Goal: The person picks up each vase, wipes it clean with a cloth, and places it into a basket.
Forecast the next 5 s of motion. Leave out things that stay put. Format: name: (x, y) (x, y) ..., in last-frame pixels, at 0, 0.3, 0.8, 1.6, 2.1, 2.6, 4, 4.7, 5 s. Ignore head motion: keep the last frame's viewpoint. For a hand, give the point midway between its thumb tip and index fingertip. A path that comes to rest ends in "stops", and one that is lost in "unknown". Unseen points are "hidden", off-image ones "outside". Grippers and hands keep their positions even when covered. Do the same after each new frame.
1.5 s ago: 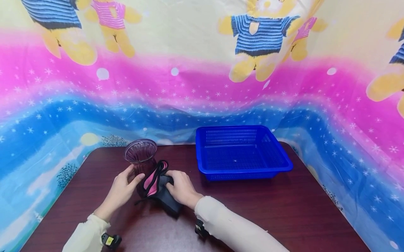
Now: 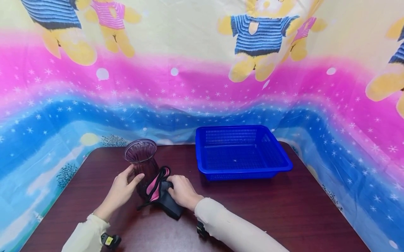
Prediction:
dark gray and pink cloth: (162, 194) (163, 196) (163, 196) (163, 196) (164, 195) (163, 193) (158, 180) (162, 194) (165, 198)
right hand: (168, 186) (170, 188) (170, 189) (170, 188) (171, 188) (171, 186) (165, 174) (169, 187) (170, 191)

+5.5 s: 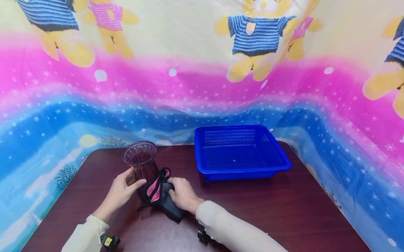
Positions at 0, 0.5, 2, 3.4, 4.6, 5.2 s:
dark gray and pink cloth: (162, 195) (158, 184) (162, 196) (157, 183) (162, 196) (162, 197)
right hand: (169, 188) (164, 176) (169, 189) (163, 176) (169, 190) (169, 189)

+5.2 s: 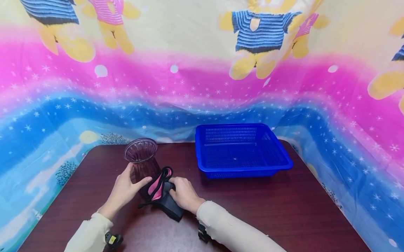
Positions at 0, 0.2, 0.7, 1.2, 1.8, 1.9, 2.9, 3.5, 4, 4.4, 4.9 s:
dark gray and pink cloth: (163, 195) (163, 194) (164, 196) (163, 196) (159, 184) (158, 181) (160, 189) (163, 196) (161, 188) (157, 179) (155, 176)
right hand: (169, 187) (169, 187) (170, 189) (169, 190) (166, 177) (165, 174) (169, 183) (171, 190) (168, 182) (165, 172) (162, 170)

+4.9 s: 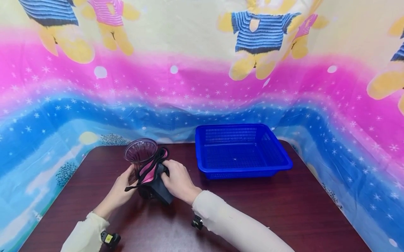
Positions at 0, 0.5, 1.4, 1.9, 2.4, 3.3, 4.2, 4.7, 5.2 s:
dark gray and pink cloth: (155, 176) (160, 187) (163, 195) (158, 183) (156, 177) (164, 195) (165, 197) (164, 196) (162, 194)
right hand: (162, 171) (168, 182) (170, 189) (164, 175) (162, 172) (171, 189) (171, 190) (170, 190) (169, 186)

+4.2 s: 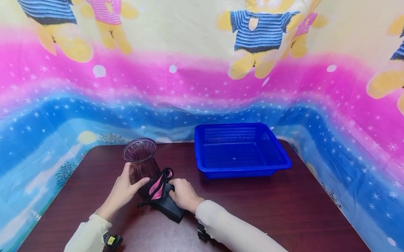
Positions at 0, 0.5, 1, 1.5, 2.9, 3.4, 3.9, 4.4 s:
dark gray and pink cloth: (163, 196) (163, 196) (161, 194) (157, 182) (163, 196) (162, 196) (158, 183) (154, 176)
right hand: (170, 189) (169, 190) (168, 185) (164, 174) (172, 192) (171, 190) (165, 176) (160, 169)

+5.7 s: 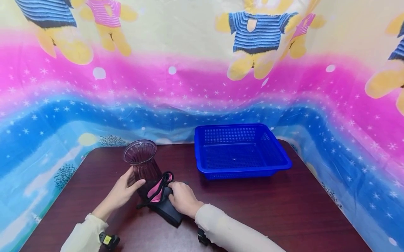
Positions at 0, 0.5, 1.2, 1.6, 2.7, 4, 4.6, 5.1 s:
dark gray and pink cloth: (163, 200) (161, 195) (156, 182) (158, 186) (164, 197) (164, 197) (162, 189) (157, 178)
right hand: (171, 194) (169, 189) (161, 174) (165, 180) (171, 190) (170, 190) (168, 182) (163, 170)

